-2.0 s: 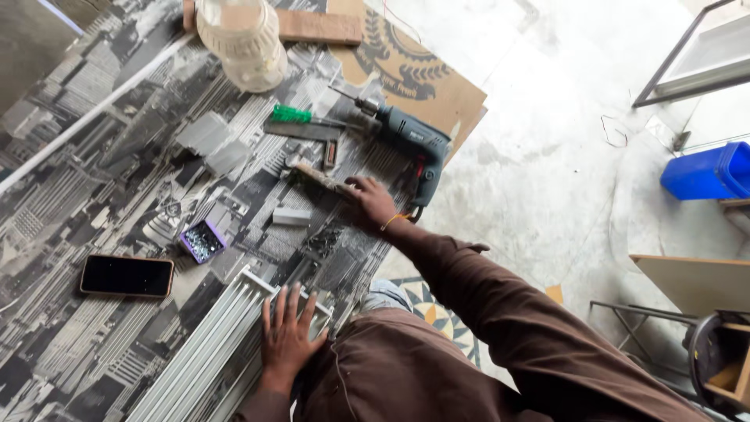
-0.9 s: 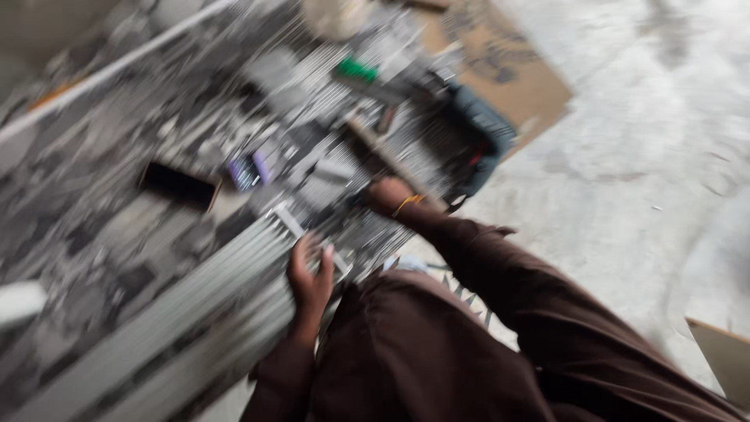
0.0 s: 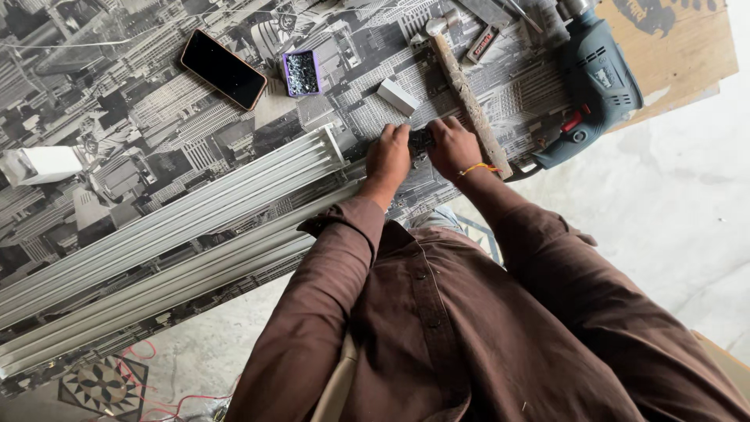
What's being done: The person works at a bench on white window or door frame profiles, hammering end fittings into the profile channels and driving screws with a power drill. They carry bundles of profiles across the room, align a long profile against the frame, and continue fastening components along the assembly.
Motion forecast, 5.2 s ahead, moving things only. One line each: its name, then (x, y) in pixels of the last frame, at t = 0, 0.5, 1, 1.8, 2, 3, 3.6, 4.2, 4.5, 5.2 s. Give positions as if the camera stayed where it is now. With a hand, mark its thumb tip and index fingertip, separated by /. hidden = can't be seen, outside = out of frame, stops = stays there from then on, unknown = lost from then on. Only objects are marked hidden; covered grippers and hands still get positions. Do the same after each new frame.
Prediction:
dark teal corded power drill: (601, 76) (601, 76) (601, 76) (611, 85) (625, 144) (441, 334) (432, 323) (505, 292) (521, 296) (498, 335)
small metal screw: hidden (416, 135) hidden hidden hidden (349, 197) (352, 196) (475, 147) (497, 148) (427, 206)
left hand: (404, 138)/(409, 124) (420, 132)/(418, 124) (383, 140)/(388, 134) (330, 207)/(338, 210) (326, 199)/(329, 199) (334, 192)/(340, 194) (344, 189)/(349, 194) (400, 117)/(412, 151) (432, 97)/(429, 135) (393, 226)/(414, 178)
right hand: (429, 144)/(431, 129) (419, 137)/(418, 129) (468, 148)/(470, 138) (630, 99)/(603, 110) (643, 179)/(611, 179) (478, 372)/(493, 311) (461, 363)/(484, 303) (509, 333)/(514, 303) (520, 334)/(522, 305) (513, 394)/(548, 343)

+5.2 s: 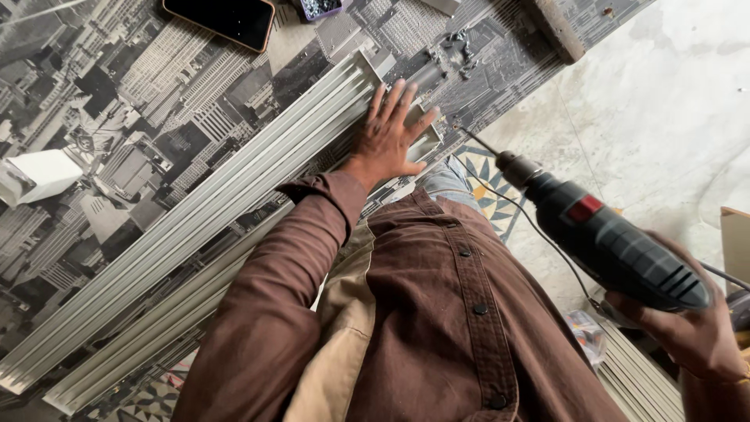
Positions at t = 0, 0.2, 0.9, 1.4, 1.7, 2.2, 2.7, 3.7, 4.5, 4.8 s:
dark teal corded power drill: (607, 240) (570, 239) (546, 226) (529, 247) (535, 250) (533, 241) (520, 194) (620, 182) (634, 169) (607, 176)
small metal screw: (464, 130) (445, 146) (441, 143) hidden hidden hidden hidden hidden hidden hidden
left hand: (422, 167)/(439, 104) (428, 169)/(441, 111) (439, 178)/(451, 121) (445, 187)/(462, 133) (446, 193)/(463, 144) (444, 192)/(460, 144) (433, 181)/(443, 125) (432, 60)/(422, 66) (439, 123)/(446, 126) (412, 150)/(422, 154)
right hand: (616, 301)/(640, 240) (580, 304)/(613, 238) (553, 285)/(586, 216) (575, 295)/(558, 225) (599, 299)/(563, 234) (592, 286)/(550, 222) (565, 233)/(530, 177) (636, 233)/(638, 188) (668, 224)/(653, 157) (656, 227)/(633, 155)

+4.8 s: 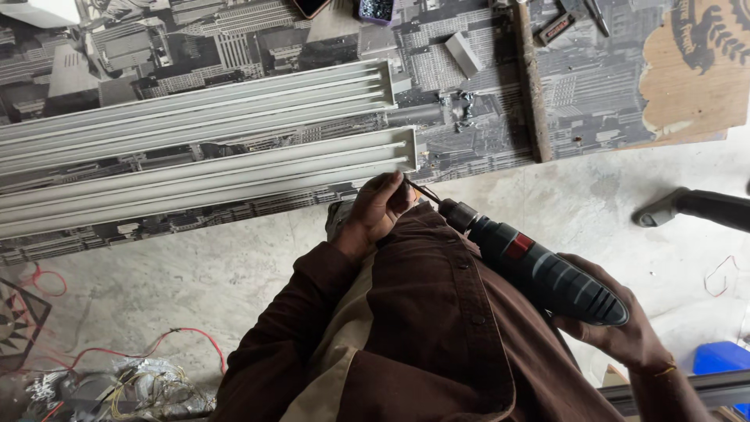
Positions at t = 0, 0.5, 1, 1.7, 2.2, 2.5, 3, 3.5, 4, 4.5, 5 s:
dark teal corded power drill: (538, 267) (514, 283) (511, 279) (525, 267) (507, 258) (506, 256) (504, 261) (481, 265) (488, 277) (459, 227) (587, 263)
small metal screw: (404, 178) (392, 187) (420, 154) (433, 156) (427, 163) (425, 162) (427, 166) (422, 166) (426, 178) hidden hidden
left hand: (396, 175)/(402, 184) (385, 182)/(392, 187) (405, 193)/(403, 181) (386, 204)/(393, 161) (397, 211)/(406, 170) (399, 211)/(407, 171) (400, 217)/(410, 175) (400, 211)/(412, 190) (400, 215)/(409, 196) (402, 209)/(409, 188) (425, 174)/(430, 153)
right hand: (559, 323)/(563, 259) (533, 343)/(542, 275) (505, 334)/(531, 278) (522, 327)/(559, 266) (507, 315)/(543, 249) (505, 313)/(543, 248) (509, 321)/(540, 255) (511, 316)/(506, 245) (541, 326)/(519, 257) (498, 266)/(477, 201) (587, 323)/(619, 261)

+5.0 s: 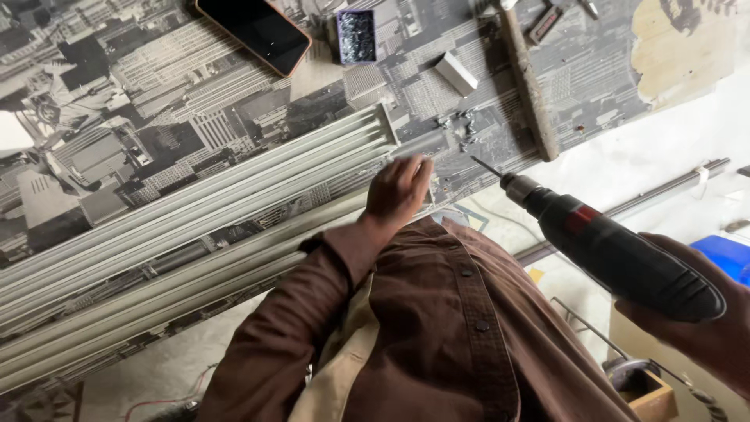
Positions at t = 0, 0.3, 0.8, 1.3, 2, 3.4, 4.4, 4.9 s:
dark teal corded power drill: (609, 250) (607, 239) (599, 207) (602, 199) (604, 203) (513, 276) (543, 251) (539, 257)
small metal screw: hidden hidden hidden hidden hidden (379, 172) (435, 126) (430, 143)
left hand: (426, 181)/(426, 160) (439, 105)/(427, 106) (410, 117)/(412, 108) (408, 113)/(410, 109) (407, 106)/(417, 89) (368, 167)/(375, 169) (369, 161)/(376, 123) (384, 166)/(387, 138)
right hand: (622, 310)/(640, 243) (622, 295)/(634, 245) (620, 253)/(616, 209) (622, 244)/(619, 201) (625, 257)/(623, 204) (528, 339)/(539, 267) (546, 299)/(555, 255) (545, 311)/(546, 266)

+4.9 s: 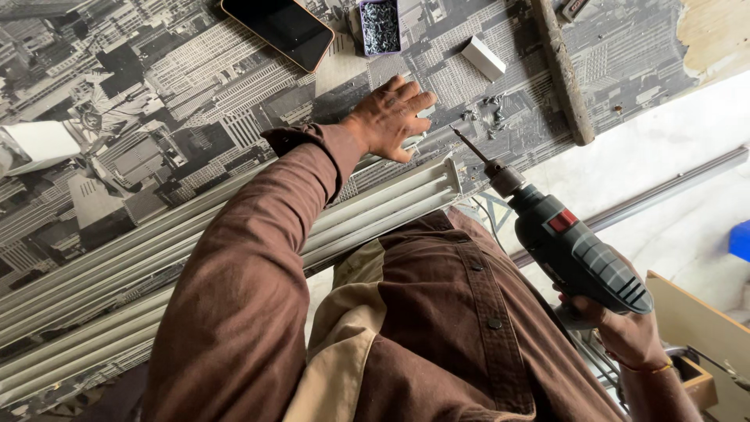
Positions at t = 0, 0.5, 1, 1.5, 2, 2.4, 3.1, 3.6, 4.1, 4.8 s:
dark teal corded power drill: (574, 246) (554, 241) (531, 225) (529, 222) (513, 244) (524, 250) (508, 235) (529, 227) (582, 206) (562, 212)
small metal screw: (456, 131) (429, 138) (422, 136) (421, 136) hidden hidden hidden hidden hidden hidden
left hand: (408, 156)/(411, 128) (408, 167)/(427, 102) (413, 164)/(432, 115) (416, 166)/(431, 119) (424, 173)/(435, 123) (431, 147)/(440, 133) (428, 152)/(437, 132) (421, 166)/(434, 91) (240, 96)/(243, 106) (388, 139)/(393, 127)
right hand: (581, 302)/(581, 255) (565, 302)/(592, 235) (542, 283)/(567, 209) (537, 277)/(565, 206) (538, 300)/(539, 222) (563, 308)/(549, 226) (556, 278)/(510, 218) (568, 287)/(558, 190) (592, 268)/(609, 199) (593, 268)/(590, 197)

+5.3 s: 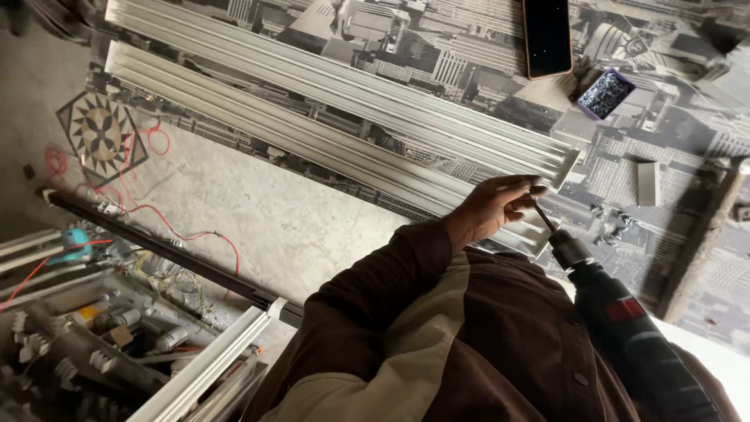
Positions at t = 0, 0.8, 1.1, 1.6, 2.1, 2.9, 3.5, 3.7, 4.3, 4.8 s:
dark teal corded power drill: (639, 342) (639, 350) (668, 367) (638, 334) (640, 296) (610, 317) (611, 354) (617, 346) (618, 299) outside
small metal screw: (531, 198) (576, 186) (602, 197) (574, 191) (576, 177) (568, 195) (552, 226) (554, 222) hidden hidden
left hand: (525, 185)/(539, 181) (534, 197)/(517, 164) (491, 193)/(535, 143) (497, 220)/(538, 167) (515, 232)/(548, 179) (521, 224)/(535, 205) (521, 224)/(532, 210) (522, 224)/(531, 211) (516, 214)/(531, 198) (505, 205)/(522, 166)
right hand: (538, 234)/(532, 224) (618, 404)/(672, 361) (641, 418)/(708, 383) (616, 391)/(681, 348) (625, 352)/(683, 302) (624, 379)/(663, 315) (636, 420)/(661, 365) (648, 416)/(658, 352) (636, 366)/(658, 297) outside/(715, 393)

